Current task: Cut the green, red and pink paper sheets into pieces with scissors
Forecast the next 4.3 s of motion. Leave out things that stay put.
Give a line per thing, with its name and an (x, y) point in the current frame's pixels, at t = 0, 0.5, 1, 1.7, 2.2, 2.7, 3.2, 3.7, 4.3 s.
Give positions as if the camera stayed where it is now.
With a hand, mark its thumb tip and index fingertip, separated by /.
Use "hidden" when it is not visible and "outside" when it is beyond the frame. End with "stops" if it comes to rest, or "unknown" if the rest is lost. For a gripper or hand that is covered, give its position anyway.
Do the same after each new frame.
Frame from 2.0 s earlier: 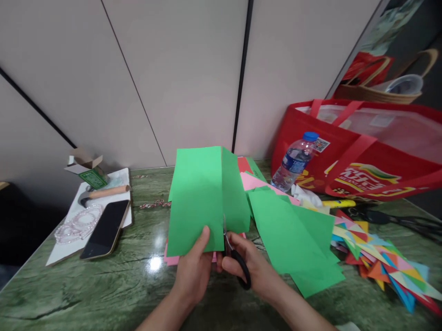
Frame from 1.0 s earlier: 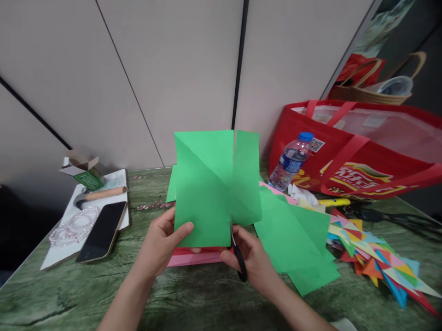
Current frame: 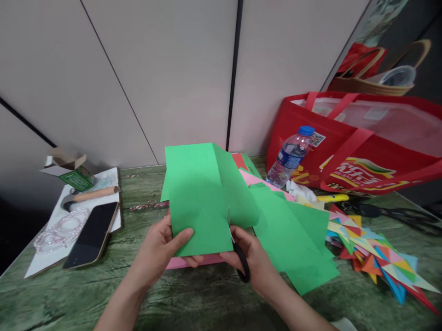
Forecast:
left hand: (196, 231)/(196, 222) (196, 232)/(195, 223) (197, 233)/(195, 225) (199, 233)/(197, 226) (198, 233)/(197, 226) (199, 233)/(197, 227) (201, 237)/(200, 231) stops

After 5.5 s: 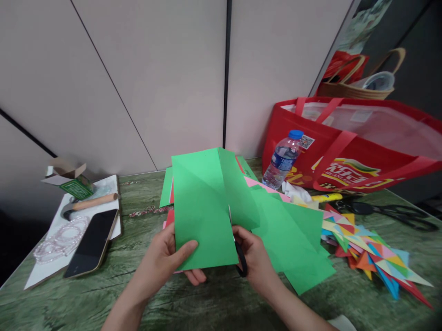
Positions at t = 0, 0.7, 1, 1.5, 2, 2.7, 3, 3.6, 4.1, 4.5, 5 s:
black-handled scissors: (238, 248) (240, 248) (240, 248) (240, 247) (240, 246) (241, 245) (240, 245) (237, 256) (238, 257) (237, 256) (237, 253)
green paper sheet: (210, 207) (214, 209) (215, 210) (215, 210) (215, 211) (216, 212) (215, 211) (206, 224) (210, 226) stops
left hand: (203, 242)/(199, 233) (203, 245)/(200, 237) (206, 244)/(202, 233) (205, 245)/(203, 235) (205, 245)/(203, 232) (206, 245)/(203, 230) (205, 247)/(204, 227) (193, 231)/(190, 213) stops
right hand: (217, 251)/(223, 241) (220, 247)/(225, 235) (221, 244)/(225, 233) (221, 245)/(226, 237) (221, 244)/(225, 237) (222, 242)/(225, 236) (222, 243)/(225, 237) (217, 247)/(219, 243) stops

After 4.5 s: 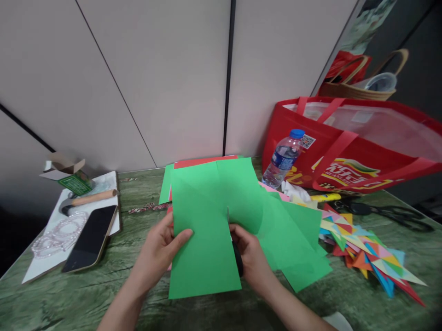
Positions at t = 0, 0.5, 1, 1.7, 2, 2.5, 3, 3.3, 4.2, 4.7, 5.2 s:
black-handled scissors: (236, 253) (236, 251) (235, 248) (237, 249) (237, 247) (238, 246) (241, 249) (241, 248) (240, 242) stops
green paper sheet: (209, 224) (209, 224) (209, 224) (209, 230) (209, 230) (208, 230) (211, 237) stops
left hand: (193, 230)/(192, 211) (194, 230)/(192, 209) (193, 230)/(191, 209) (195, 234)/(196, 215) (194, 235)/(195, 215) (196, 235)/(195, 215) (199, 240)/(200, 215) stops

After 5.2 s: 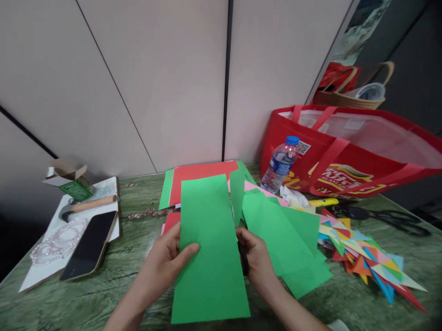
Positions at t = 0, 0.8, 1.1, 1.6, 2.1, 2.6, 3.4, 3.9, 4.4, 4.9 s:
black-handled scissors: (240, 244) (238, 241) (238, 235) (244, 248) (213, 309) (224, 293) (289, 234) (302, 219) (240, 222) (240, 229)
green paper sheet: (209, 245) (208, 245) (203, 245) (187, 218) (216, 238) (217, 233) (205, 227) (287, 246) (294, 244) (294, 244)
green paper half-sheet: hidden (234, 196) (233, 192) (276, 203) (316, 318) (284, 273) (281, 256) (308, 288) hidden hidden
red paper sheet: (173, 219) (173, 219) (173, 219) (173, 219) (173, 219) (173, 219) (173, 219) (173, 219) (198, 242) (198, 241)
left hand: (202, 245)/(202, 219) (201, 244)/(202, 218) (197, 241)/(196, 217) (181, 221)/(183, 211) (206, 237)/(211, 229) (209, 234)/(212, 229) (193, 221)/(192, 212) (257, 231)/(256, 225) (171, 264)/(174, 223) (168, 253)/(167, 219)
right hand: (222, 248)/(225, 242) (221, 248)/(227, 245) (224, 240)/(230, 240) (227, 254)/(229, 240) (223, 302)/(215, 285) outside/(202, 294) (290, 250)/(285, 234) (293, 222)/(296, 215) (236, 230)/(234, 223) (229, 232)/(232, 223)

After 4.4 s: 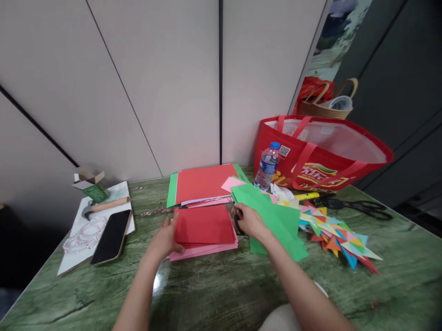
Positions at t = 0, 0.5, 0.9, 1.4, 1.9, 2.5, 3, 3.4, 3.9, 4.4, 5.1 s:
black-handled scissors: (236, 212) (236, 218) (251, 206) (252, 204) (238, 215) (246, 211) (244, 208) (246, 209) (219, 237) (237, 229) (217, 247)
red paper sheet: (203, 225) (203, 223) (207, 218) (194, 191) (204, 195) (203, 206) (201, 201) (205, 197) (182, 184) (210, 191) (182, 183)
left hand: (181, 248)/(182, 216) (178, 240)/(176, 213) (188, 228)/(186, 209) (178, 212)/(180, 204) (193, 216)/(192, 205) (185, 223)/(192, 219) (186, 215)/(191, 214) (193, 218)/(195, 220) (179, 209)/(179, 207) (203, 216)/(204, 211) (177, 208)/(176, 205)
right hand: (233, 219)/(231, 213) (227, 220)/(229, 213) (238, 207)/(244, 203) (250, 199)/(246, 199) (227, 215)/(227, 206) (232, 213)/(238, 204) (233, 213)/(237, 204) (234, 211)/(240, 202) (208, 243)/(213, 234) (228, 218)/(233, 210) (203, 262)/(205, 242)

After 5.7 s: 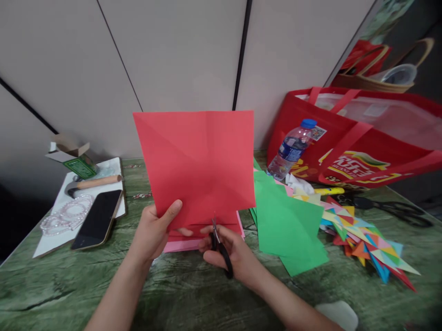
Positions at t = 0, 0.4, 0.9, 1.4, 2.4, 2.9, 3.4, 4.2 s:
black-handled scissors: (219, 246) (224, 245) (227, 246) (231, 242) (228, 244) (225, 248) (227, 244) (227, 244)
red paper sheet: (200, 168) (204, 169) (204, 167) (194, 165) (171, 164) (181, 175) (187, 177) (185, 178)
right hand: (204, 258)/(203, 236) (208, 255)/(207, 234) (211, 258)/(210, 236) (213, 247)/(220, 234) (212, 248)/(210, 235) (209, 262)/(203, 242) (212, 258)/(208, 241) (212, 257)/(209, 240)

